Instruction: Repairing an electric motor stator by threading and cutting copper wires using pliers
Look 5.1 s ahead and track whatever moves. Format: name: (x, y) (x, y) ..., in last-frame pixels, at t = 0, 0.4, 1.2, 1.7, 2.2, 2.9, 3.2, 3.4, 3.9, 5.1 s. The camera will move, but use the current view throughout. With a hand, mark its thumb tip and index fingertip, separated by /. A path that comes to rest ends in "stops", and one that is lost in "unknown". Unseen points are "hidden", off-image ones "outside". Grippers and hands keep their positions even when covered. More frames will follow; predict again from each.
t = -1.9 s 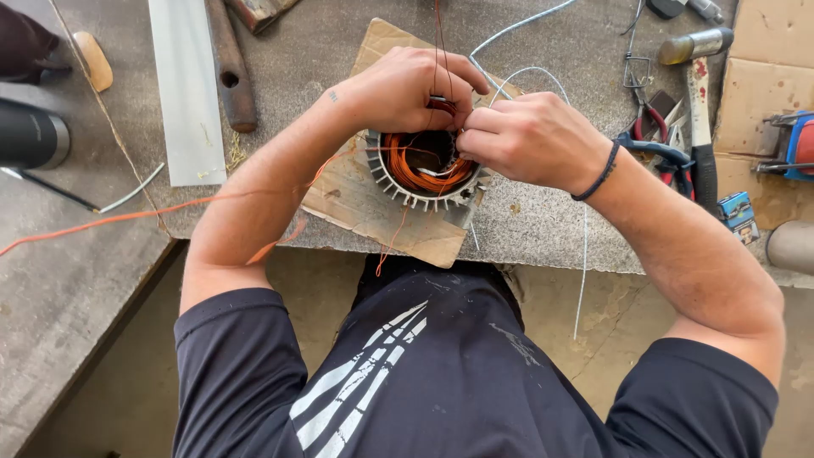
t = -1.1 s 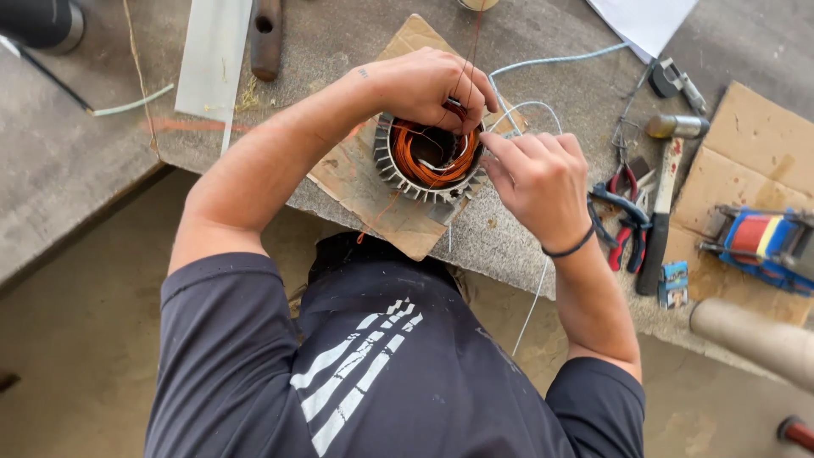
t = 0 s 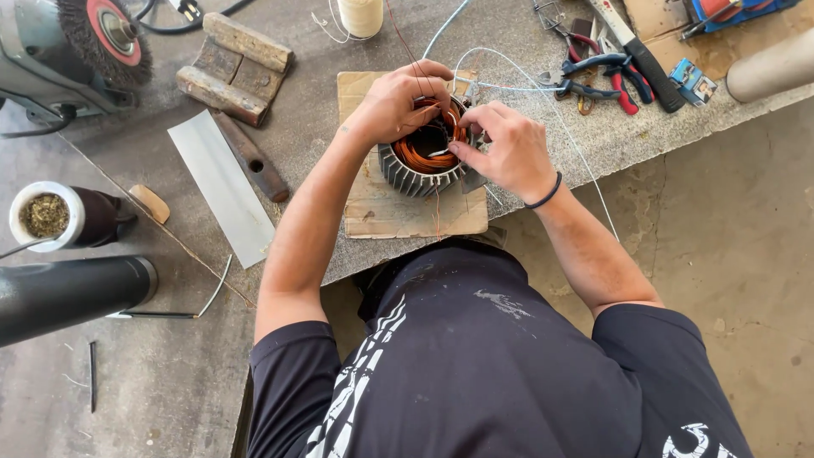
finned motor stator with copper windings: (427, 142) (427, 138) (427, 135) (435, 131) (431, 130) (427, 107) (428, 120) (428, 124) (427, 127) (426, 117)
left hand: (436, 110)/(445, 112) (431, 109)/(445, 112) (433, 110)/(445, 111) (438, 102)/(443, 109) (433, 105)/(448, 106) (419, 131)/(412, 133) (435, 143)/(427, 161) (436, 151)/(424, 161) (439, 154)/(420, 172) (446, 138)/(423, 156)
right hand: (449, 143)/(464, 129) (451, 143)/(450, 138) (464, 131)/(466, 125) (453, 148)/(450, 143) (458, 130)/(469, 135) (457, 120)/(458, 116) (444, 135)/(468, 127) (446, 137)/(457, 134) (444, 131)/(459, 129) (449, 107)/(465, 99)

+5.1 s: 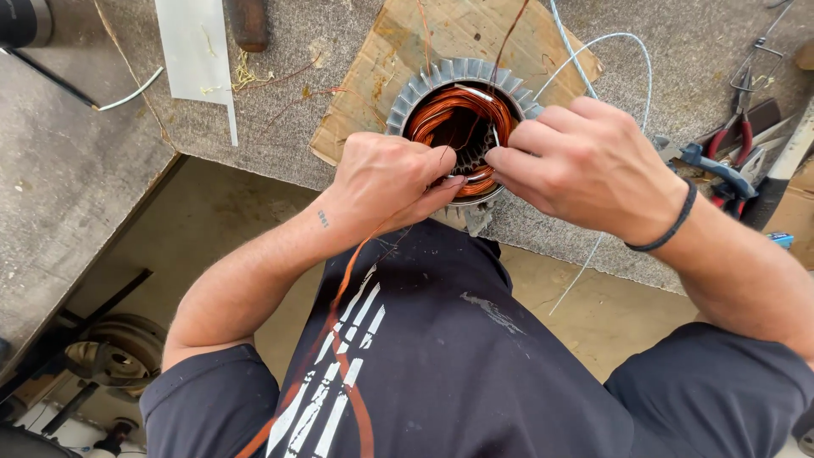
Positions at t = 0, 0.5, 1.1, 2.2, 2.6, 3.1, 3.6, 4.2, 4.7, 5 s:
finned motor stator with copper windings: (460, 137) (455, 137) (457, 133) (456, 120) (448, 127) (448, 135) (447, 131) (453, 132) (448, 144) (439, 162)
left hand: (462, 175)/(421, 176) (462, 175)/(423, 177) (433, 180)/(420, 189) (470, 184)/(472, 170) (458, 187)/(474, 170) (457, 178)/(459, 181) (477, 156)/(457, 164) (464, 163)/(452, 169) (460, 179)/(457, 180) (411, 238)/(427, 218)
right hand: (489, 158)/(515, 163) (491, 163)/(499, 162) (478, 168)/(517, 169) (487, 164)/(497, 164) (490, 175)/(491, 167) (492, 162)/(483, 154) (488, 140)/(504, 132) (502, 139)/(488, 133) (486, 173)/(492, 166) (485, 176)/(495, 165)

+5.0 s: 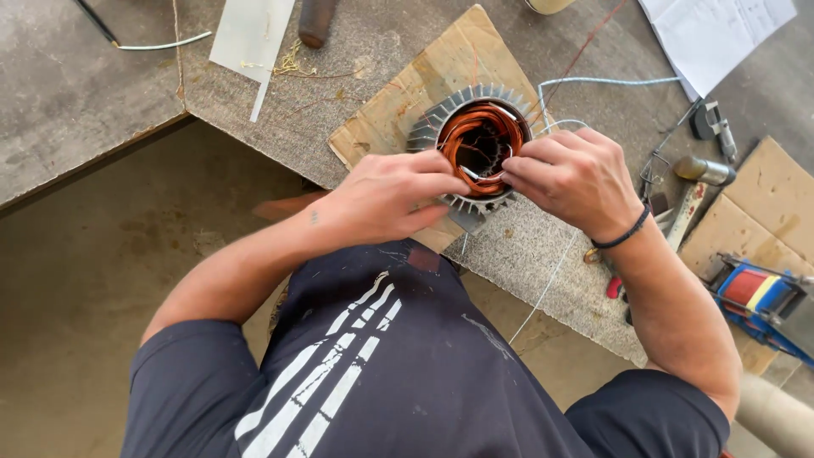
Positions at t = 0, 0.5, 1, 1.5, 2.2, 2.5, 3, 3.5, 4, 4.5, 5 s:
left hand: (444, 207)/(463, 190) (495, 186)/(479, 180) (476, 178)/(475, 178) (479, 172)/(473, 168) (466, 173)/(467, 168) (474, 188)/(474, 180) (483, 186)/(487, 181) (471, 185)/(492, 179) (469, 190)/(477, 194) (467, 185)/(488, 185) (486, 177)/(516, 156)
right hand: (508, 172)/(514, 167) (505, 171)/(522, 164) (505, 171)/(514, 172) (512, 167)/(509, 168) (512, 170)/(513, 172) (499, 182)/(507, 183) (509, 184)/(513, 174) outside/(757, 336) (472, 201)/(486, 190) (646, 285)/(637, 273) (507, 179)/(519, 168)

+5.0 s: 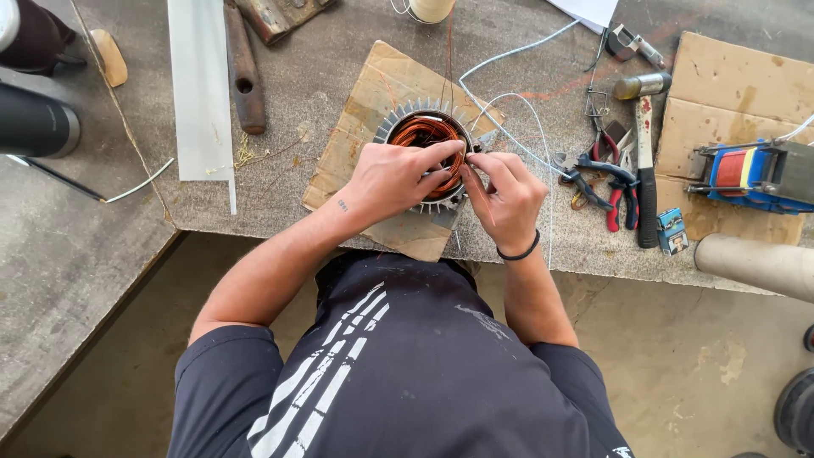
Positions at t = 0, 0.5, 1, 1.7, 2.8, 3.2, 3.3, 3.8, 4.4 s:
finned motor stator with copper windings: (425, 155) (424, 158) (469, 212) stops
long thin white sleeving: (542, 132) (542, 132) (542, 132) (542, 132) (575, 178) (586, 183) (590, 180) stops
short white sleeve piece: hidden (456, 150) (759, 353) (433, 263) (504, 266) (515, 288) (516, 284) (513, 284) (524, 291)
left hand: (446, 172)/(462, 144) (424, 180)/(443, 170) (456, 289)/(466, 289) (440, 264)/(441, 262) (502, 251)/(505, 251) (515, 283)/(516, 281) (516, 283)/(517, 281) (518, 278)/(519, 276) (526, 289)/(528, 290)
right hand: (463, 166)/(468, 152) (457, 150)/(457, 147) (723, 327)/(693, 315) (452, 232)/(464, 231) (578, 224)/(577, 217) (512, 253)/(505, 264) (514, 252)/(507, 263) (529, 237)/(521, 234) (525, 261)/(517, 269)

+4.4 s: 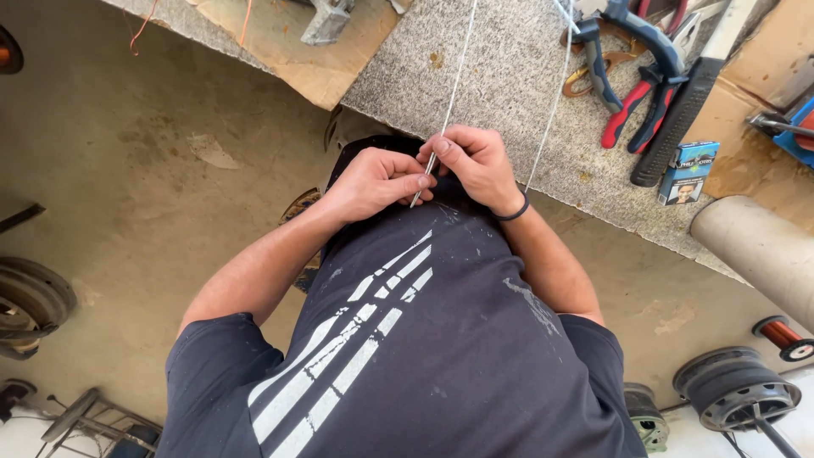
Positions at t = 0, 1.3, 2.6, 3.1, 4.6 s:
blue-grey handled cutting pliers: (613, 36) (616, 29) (474, 161) stops
long thin white sleeving: (570, 19) (572, 36) (565, 22) (570, 24) (573, 20)
right hand: (434, 139)/(422, 148) (601, 42)/(658, 22) (509, 189)/(465, 147) (514, 190)/(471, 151) (511, 188)/(472, 151)

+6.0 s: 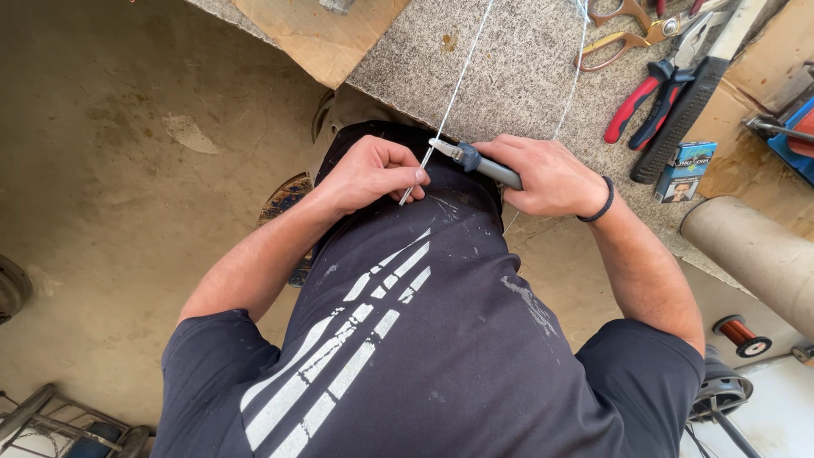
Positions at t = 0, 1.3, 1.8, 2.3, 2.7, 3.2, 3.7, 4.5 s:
blue-grey handled cutting pliers: (478, 160) (526, 3) stops
long thin white sleeving: (585, 19) outside stops
short white sleeve piece: (415, 178) (420, 62) (476, 79) (331, 78) (431, 76) (428, 53) stops
short white sleeve piece: hidden (408, 64) (445, 74) (305, 77) hidden hidden hidden outside
left hand: (425, 176)/(427, 181) (420, 69)/(424, 82) (435, 84)/(437, 82) (328, 85)/(335, 84) (259, 47)/(264, 58) outside outside unknown
right hand: (514, 189)/(471, 150) (419, 50)/(422, 44) (499, 38)/(515, 47) (315, 72)/(315, 58) (461, 70)/(449, 84) (437, 17)/(449, 31) (470, 73)/(480, 87) outside

